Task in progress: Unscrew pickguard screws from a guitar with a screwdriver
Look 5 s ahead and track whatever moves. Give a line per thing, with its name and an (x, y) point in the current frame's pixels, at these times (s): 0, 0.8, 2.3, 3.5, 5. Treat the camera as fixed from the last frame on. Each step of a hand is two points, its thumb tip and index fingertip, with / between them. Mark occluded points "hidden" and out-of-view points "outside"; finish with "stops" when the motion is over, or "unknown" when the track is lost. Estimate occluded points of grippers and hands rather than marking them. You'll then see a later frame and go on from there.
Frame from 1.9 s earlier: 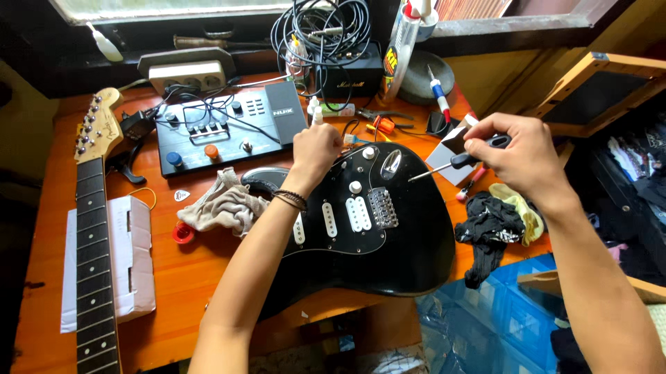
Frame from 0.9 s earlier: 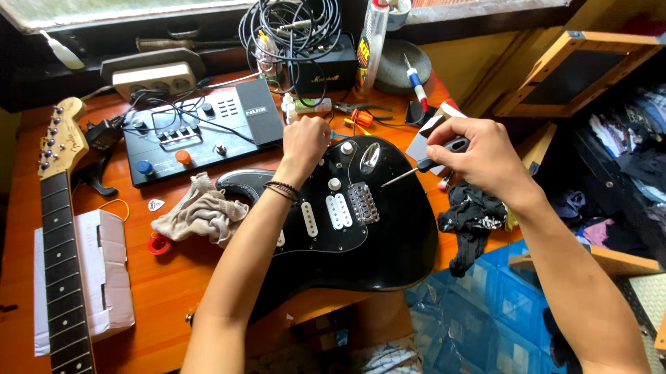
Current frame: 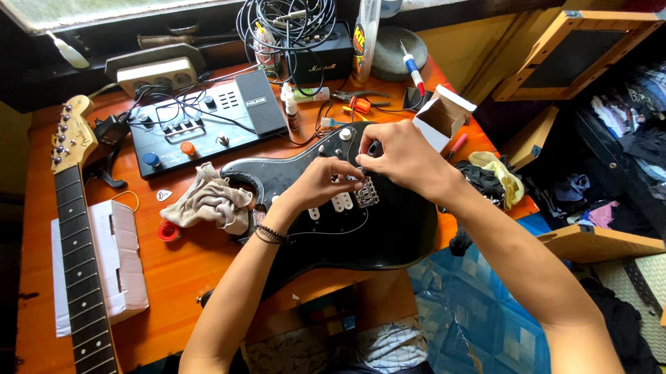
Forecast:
black-handled screwdriver: (368, 156) (368, 158) (360, 170) stops
left hand: (362, 188)/(368, 180) (364, 183)/(367, 177) (364, 185)/(355, 183) (361, 183)/(352, 185) (366, 187)/(357, 187)
right hand: (356, 158)/(363, 156) (355, 159)/(362, 158) (341, 159)/(379, 146) (346, 151)/(375, 148) (348, 153)/(391, 149)

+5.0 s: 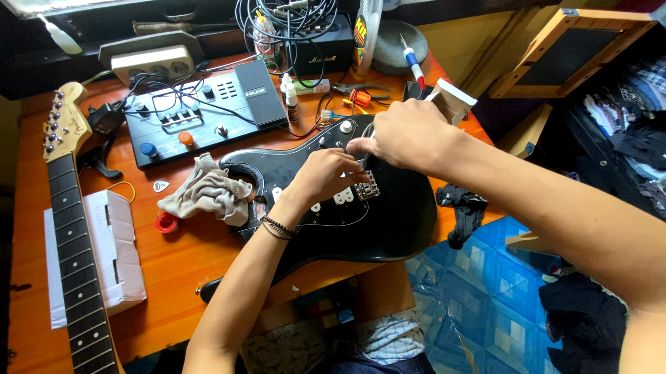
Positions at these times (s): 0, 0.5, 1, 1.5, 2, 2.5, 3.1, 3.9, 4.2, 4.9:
right hand: (350, 143)/(393, 141) (378, 163)/(359, 148) (368, 163)/(363, 153) (355, 147)/(376, 142) (349, 158)/(383, 147) (365, 165)/(360, 152) (368, 161)/(364, 156) (365, 164)/(361, 164) (346, 144)/(371, 140) (356, 150)/(367, 143)

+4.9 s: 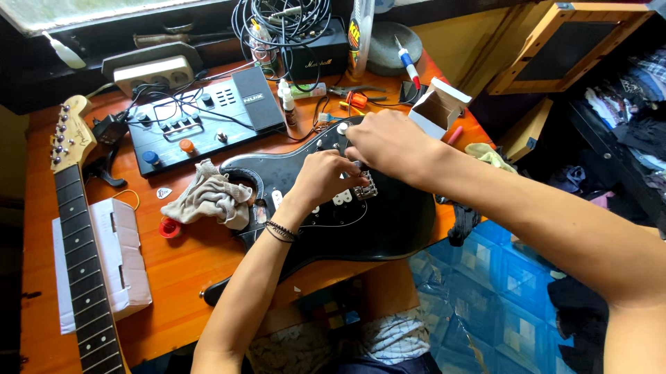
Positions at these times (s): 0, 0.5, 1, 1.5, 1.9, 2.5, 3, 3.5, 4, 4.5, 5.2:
right hand: (352, 151)/(363, 143) (352, 154)/(370, 139) (351, 164)/(366, 148) (354, 166)/(363, 149) (359, 157)/(357, 165) (358, 166)/(354, 162) (360, 162)/(351, 151) (349, 155)/(352, 146) (353, 145)/(370, 138) (344, 160)/(362, 145) (359, 166)/(346, 160)

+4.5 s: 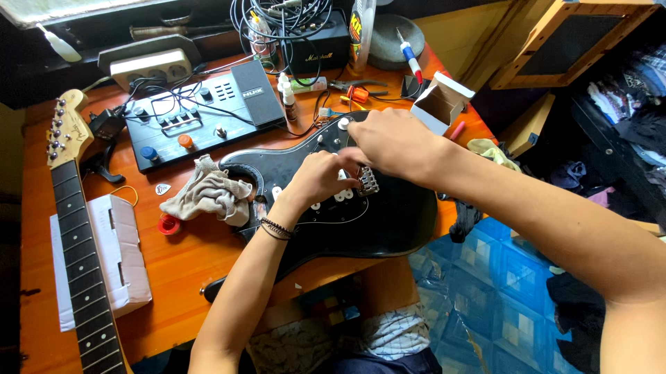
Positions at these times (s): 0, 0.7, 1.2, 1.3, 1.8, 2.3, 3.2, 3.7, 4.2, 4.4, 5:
right hand: (346, 156)/(364, 142) (361, 163)/(348, 156) (360, 166)/(352, 158) (354, 171)/(360, 149) (347, 160)/(366, 141) (354, 158)/(363, 152) (356, 148)/(366, 147) (361, 150)/(365, 149) (356, 162)/(354, 158) (350, 155)/(358, 155) (352, 155)/(370, 142)

